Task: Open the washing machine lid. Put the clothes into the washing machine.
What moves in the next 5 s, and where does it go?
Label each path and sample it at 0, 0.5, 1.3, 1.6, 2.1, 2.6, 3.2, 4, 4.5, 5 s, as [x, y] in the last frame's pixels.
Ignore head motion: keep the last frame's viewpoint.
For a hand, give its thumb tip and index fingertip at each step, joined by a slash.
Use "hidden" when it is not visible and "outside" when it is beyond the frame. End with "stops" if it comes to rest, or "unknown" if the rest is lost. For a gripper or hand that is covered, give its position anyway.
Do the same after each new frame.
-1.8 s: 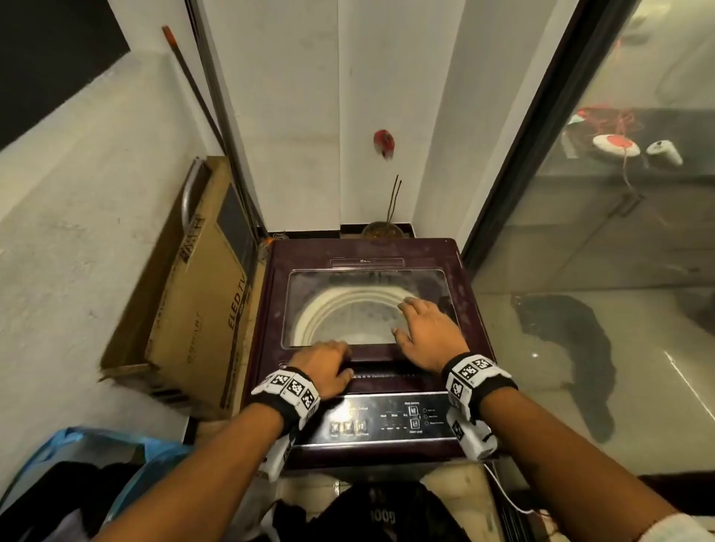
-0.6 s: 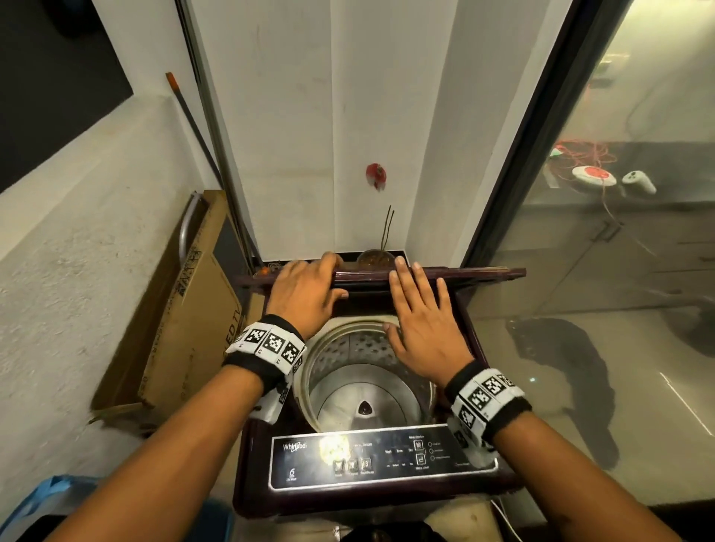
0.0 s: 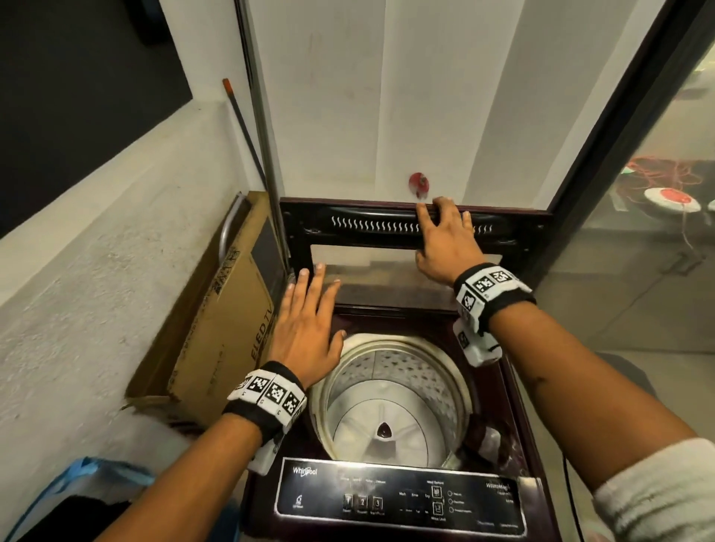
washing machine lid with glass window: [402, 263] [403, 250] [411, 250] [413, 250] [156, 347] stops
black garment: [73, 520] [73, 520] [73, 520] [73, 520] [73, 520] [73, 520] [73, 520] outside outside outside
left hand: [340, 333]/[334, 282] [335, 332]/[327, 284] [353, 343]/[326, 302] [353, 348]/[321, 310] [333, 373]/[293, 342] [134, 476]/[96, 462] outside outside outside outside
right hand: [422, 253]/[423, 203] [416, 236]/[419, 182] [412, 241]/[417, 183] [420, 246]/[421, 192] [403, 287]/[397, 241] [281, 349]/[267, 317] [72, 502]/[57, 491] outside/[92, 539] [35, 529]/[15, 538] outside

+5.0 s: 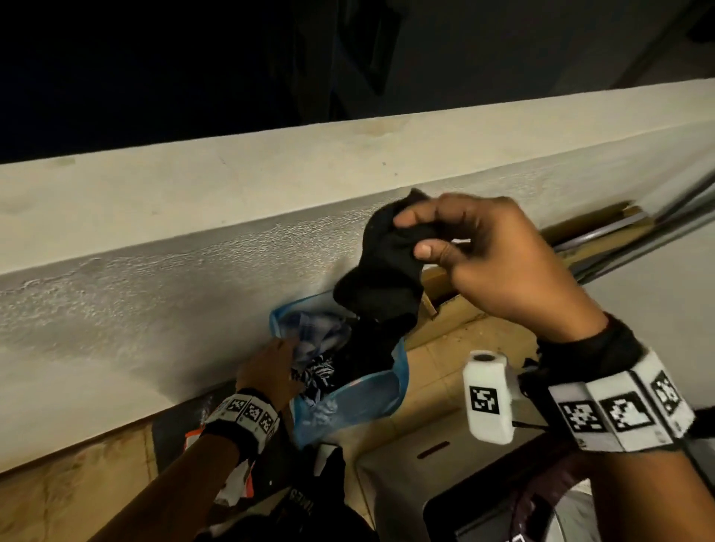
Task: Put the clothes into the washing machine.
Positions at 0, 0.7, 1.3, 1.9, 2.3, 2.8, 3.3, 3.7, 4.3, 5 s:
black garment: [383, 279] [411, 273] [387, 289] [385, 299] [409, 289] [396, 271] [454, 191] [509, 254] [431, 369] [540, 399]
left hand: [309, 379]/[296, 338] [357, 336]/[360, 306] [406, 260]/[374, 169] [374, 375]/[335, 304] [339, 313]/[329, 271] [420, 235]/[387, 160] [381, 353]/[337, 269] [357, 318]/[349, 261] [447, 337]/[491, 233] [506, 334]/[570, 274]
right hand: [420, 248]/[395, 219] [476, 243]/[457, 214] [364, 322]/[376, 300] [421, 277]/[411, 248] [478, 285]/[527, 192] [372, 328]/[387, 299] [510, 240]/[529, 219] [623, 278]/[632, 256] [444, 400]/[497, 270] [564, 455]/[556, 377]

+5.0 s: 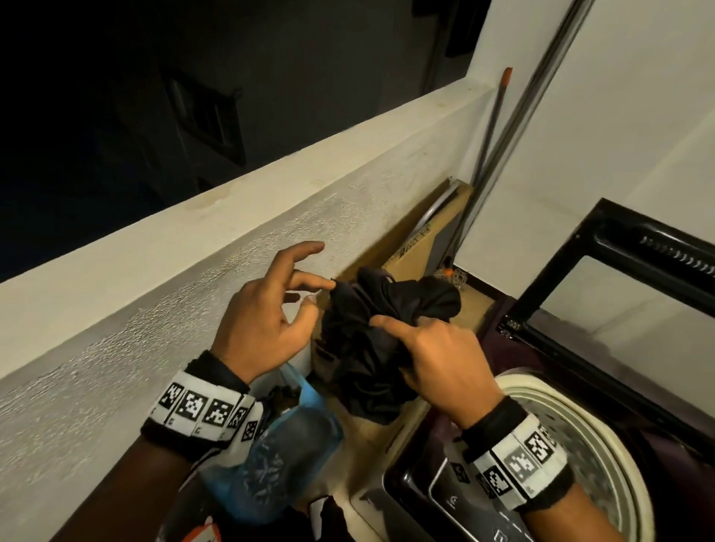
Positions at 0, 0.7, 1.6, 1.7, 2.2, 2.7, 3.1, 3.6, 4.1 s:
black garment: [378, 335] [706, 450] [578, 461] stops
left hand: [313, 300]/[320, 245] [501, 441]/[512, 390] [470, 474]/[487, 425] [473, 471]/[489, 428] [318, 398]/[317, 383] [194, 443]/[181, 422] [195, 455]/[189, 430] [196, 459]/[188, 435] [213, 441]/[200, 414]
right hand: [405, 363]/[373, 314] outside/[699, 434] [632, 482]/[584, 446] [628, 480]/[579, 445] [403, 394]/[408, 394] [235, 407]/[232, 399] [254, 451]/[248, 437] [292, 457]/[256, 426] [262, 421]/[267, 414]

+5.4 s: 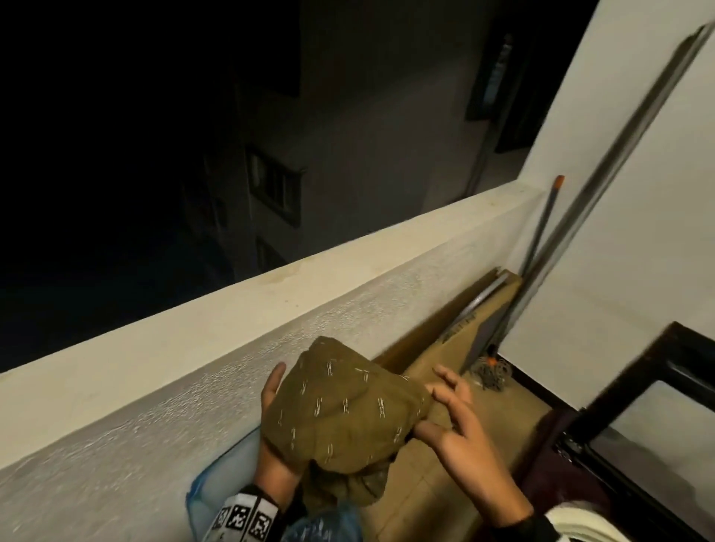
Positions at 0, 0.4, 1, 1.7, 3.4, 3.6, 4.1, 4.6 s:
olive green patterned garment: [344, 416] [486, 435] outside outside hidden hidden hidden hidden
black and white printed garment: outside outside outside outside outside outside [256, 493] [305, 440]
right hand: [405, 422]/[403, 388] [489, 460]/[478, 423] outside outside outside outside [266, 477]/[260, 466] [330, 439]/[324, 405]

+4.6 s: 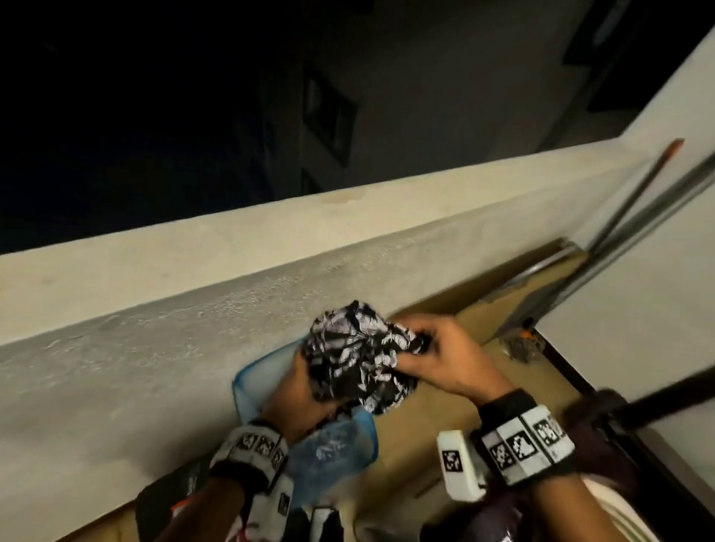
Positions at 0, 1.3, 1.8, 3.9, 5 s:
black and white printed garment: [360, 358] [532, 402] outside outside outside
blue plaid shirt: [290, 416] [290, 416] [290, 416] [290, 416] [313, 442]
left hand: [352, 401]/[320, 340] [523, 358]/[576, 305] [549, 496]/[577, 465] [273, 413]/[253, 383] [260, 432]/[259, 393]
right hand: [387, 362]/[382, 330] [541, 440]/[536, 401] outside [412, 369]/[404, 361] [280, 427]/[288, 418]

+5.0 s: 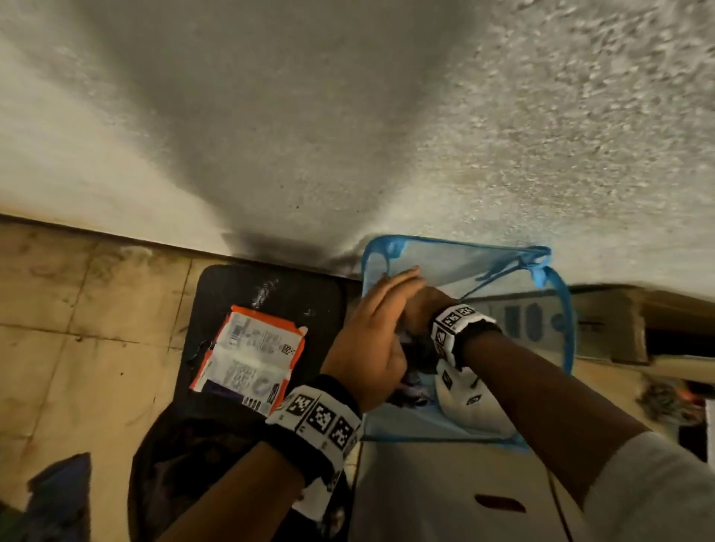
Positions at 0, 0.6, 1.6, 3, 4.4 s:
blue plaid shirt: [416, 363] [544, 344] outside hidden outside
left hand: [388, 335]/[418, 278] [484, 347]/[512, 268] [694, 520]/[638, 273] unknown
right hand: [390, 319]/[398, 310] [632, 352]/[607, 336] unknown

